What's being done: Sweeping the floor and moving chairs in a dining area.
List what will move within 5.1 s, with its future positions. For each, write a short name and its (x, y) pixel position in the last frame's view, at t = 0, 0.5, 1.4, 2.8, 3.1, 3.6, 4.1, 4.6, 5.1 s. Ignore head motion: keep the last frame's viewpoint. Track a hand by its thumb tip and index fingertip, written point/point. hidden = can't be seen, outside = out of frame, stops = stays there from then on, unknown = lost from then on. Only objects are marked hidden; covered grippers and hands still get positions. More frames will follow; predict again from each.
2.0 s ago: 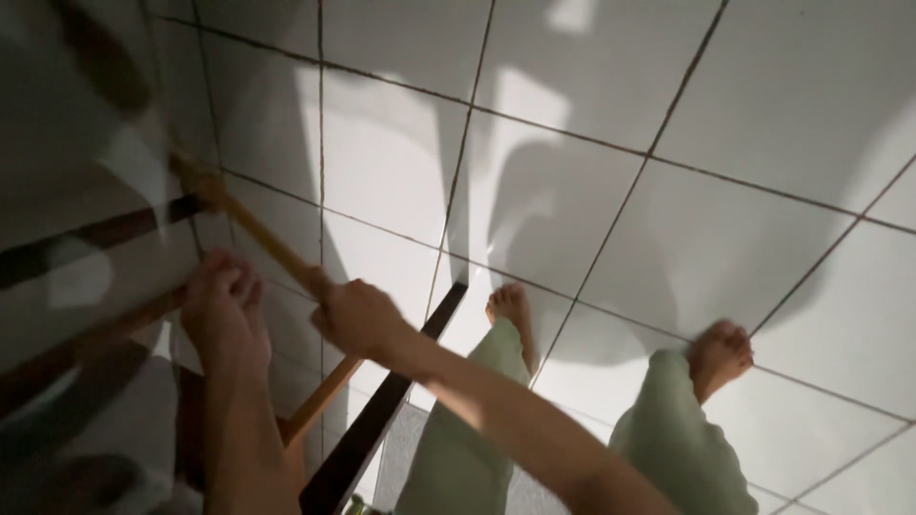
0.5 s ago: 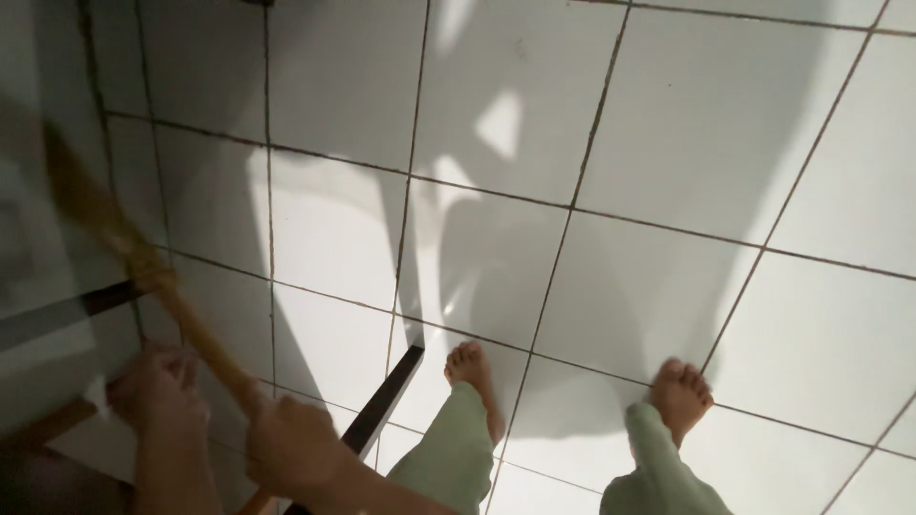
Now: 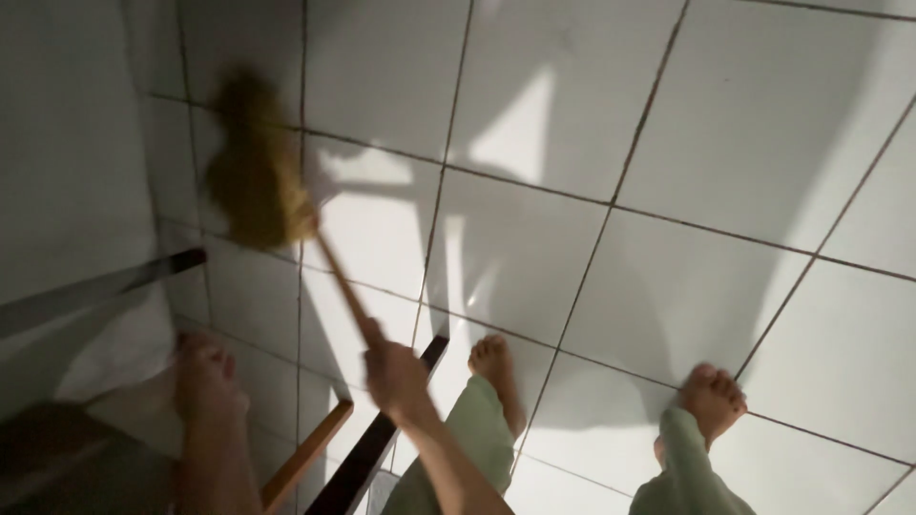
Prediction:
straw broom with wooden handle: (303, 217) (166, 289) (443, 175) outside (493, 336) outside outside outside outside
left hand: (192, 354)/(193, 343) (212, 358)/(215, 348) (352, 321)/(358, 315) (475, 354)/(496, 349) (484, 397)/(483, 384) (541, 337)/(567, 333) (419, 101)/(444, 102) (401, 37)/(413, 37) outside
right hand: (367, 354)/(371, 318) (286, 442)/(284, 407) (522, 338)/(530, 310) outside outside outside outside (677, 43)/(677, 48) (914, 2)/outside

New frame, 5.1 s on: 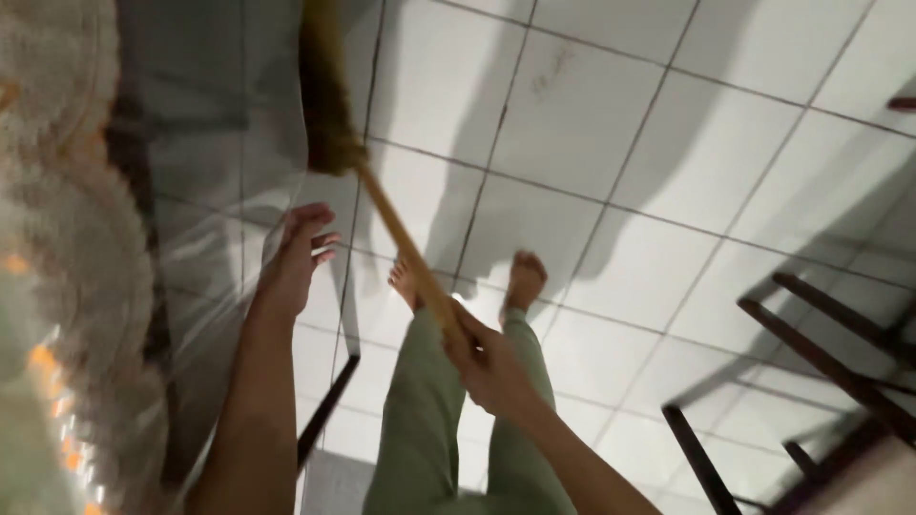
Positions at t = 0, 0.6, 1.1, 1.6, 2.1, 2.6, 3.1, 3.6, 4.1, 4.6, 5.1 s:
straw broom with wooden handle: (352, 152) (307, 102) (281, 74) (258, 88) (332, 98) (390, 106) (329, 193) (563, 87) (450, 188) outside outside
left hand: (318, 220)/(323, 211) (225, 182)/(232, 175) (250, 182)/(252, 177) (273, 203)/(271, 192) (224, 255)/(234, 248) (336, 221)/(337, 214) (337, 277)/(338, 262) (383, 250)/(388, 238) (398, 235)/(403, 225) (439, 206)/(446, 196) (460, 41)/(467, 43)
right hand: (452, 342)/(450, 302) (240, 184)/(242, 164) (334, 186)/(332, 174) (328, 233)/(328, 206) (258, 128)/(272, 113) (401, 250)/(419, 236) (389, 352)/(394, 313) (576, 243)/(596, 216) (534, 370)/(544, 333) (753, 142)/(764, 96) (627, 164)/(641, 122)

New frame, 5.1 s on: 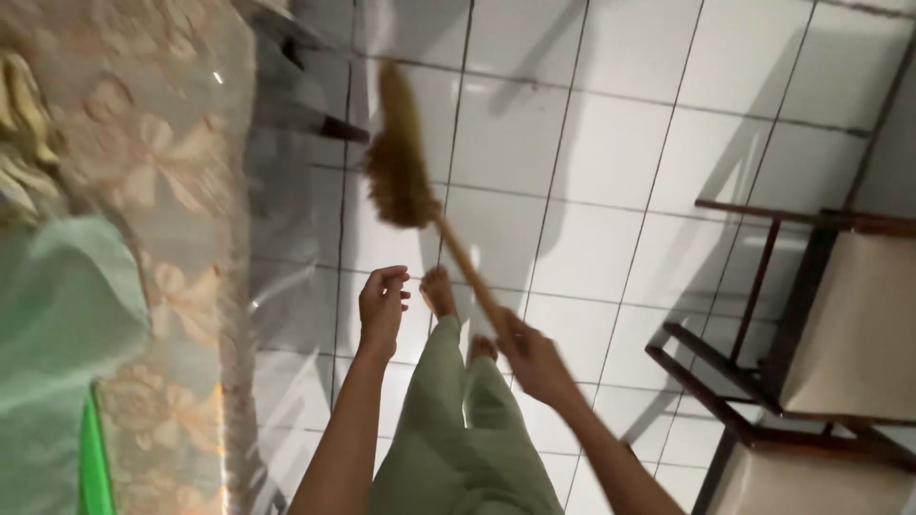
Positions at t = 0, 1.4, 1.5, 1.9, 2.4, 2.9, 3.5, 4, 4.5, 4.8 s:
straw broom with wooden handle: (431, 210) (516, 26) (577, 19) outside (429, 4) outside (314, 6) (329, 18) outside outside
left hand: (399, 271)/(404, 267) (468, 102)/(471, 101) (473, 105)/(477, 104) (450, 80)/(455, 81) outside/(384, 4) (370, 11)/(372, 15) (354, 39)/(357, 36) (356, 51)/(355, 47) (393, 46)/(394, 40) (418, 22)/(421, 28)
right hand: (497, 338)/(506, 306) (560, 112)/(561, 113) (609, 110)/(609, 109) (561, 118)/(552, 106) (482, 95)/(482, 91) (563, 84)/(572, 82) (418, 64)/(429, 62) (333, 24)/(324, 10) (480, 53)/(478, 35) (567, 92)/(574, 61)

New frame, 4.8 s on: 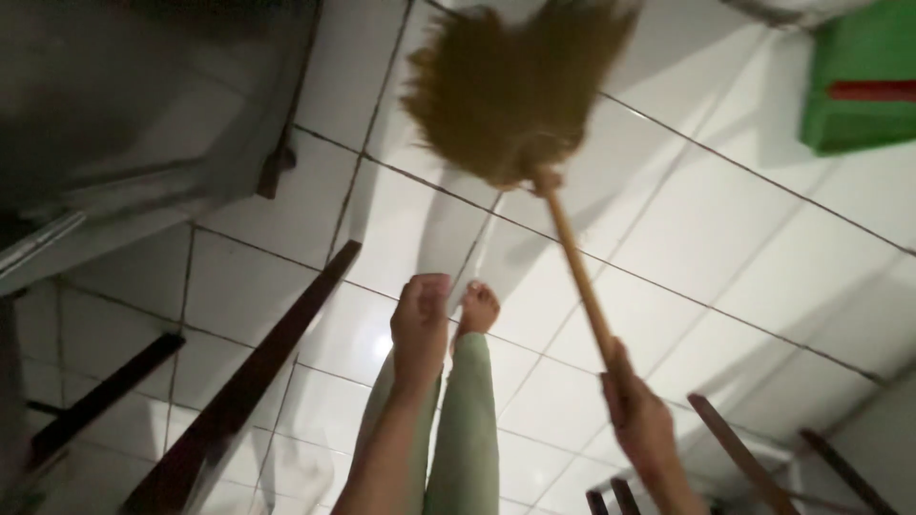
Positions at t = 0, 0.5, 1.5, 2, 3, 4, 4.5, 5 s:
straw broom with wooden handle: (544, 179) (439, 123) outside (104, 236) (413, 280) (485, 200) (722, 115) hidden
left hand: (444, 286)/(446, 281) (423, 305)/(432, 287) (288, 378)/(273, 359) (277, 336)/(262, 313) (342, 370)/(343, 343) (441, 324)/(439, 287) (427, 238)/(431, 204) outside
right hand: (601, 379)/(622, 338) (501, 277)/(498, 263) outside/(108, 472) (149, 269)/(115, 218) outside/(514, 473) (539, 430)/(556, 382) (718, 317)/(731, 291) outside

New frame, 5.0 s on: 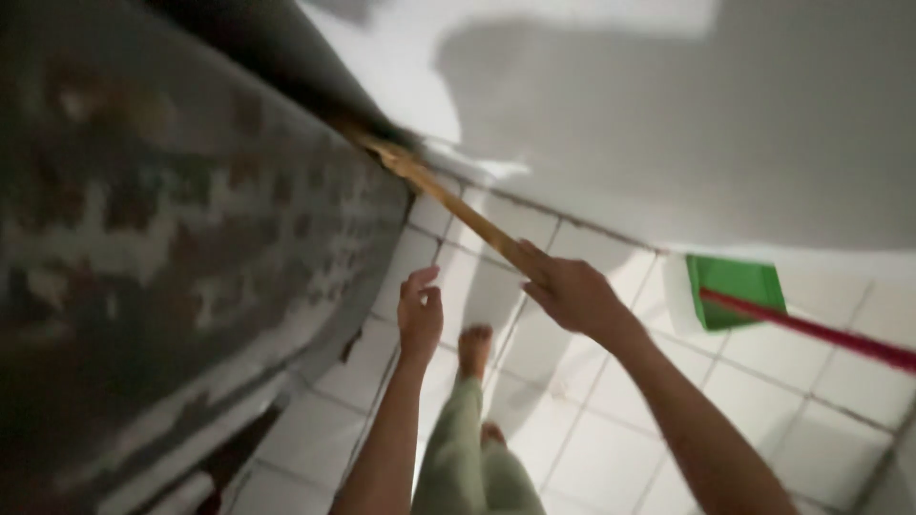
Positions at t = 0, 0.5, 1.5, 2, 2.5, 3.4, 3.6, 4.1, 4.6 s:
straw broom with wooden handle: (401, 162) (400, 155) (455, 269) (608, 363) (493, 366) (476, 478) (546, 484) (710, 480) outside
left hand: (434, 290)/(436, 272) (410, 274)/(413, 257) (449, 341)/(453, 326) (474, 396)/(478, 379) (481, 461)/(488, 441) outside outside outside outside
right hand: (527, 288)/(525, 239) (416, 170)/(409, 162) (496, 358)/(497, 353) (598, 471)/(596, 462) (512, 456)/(507, 445) outside outside outside outside

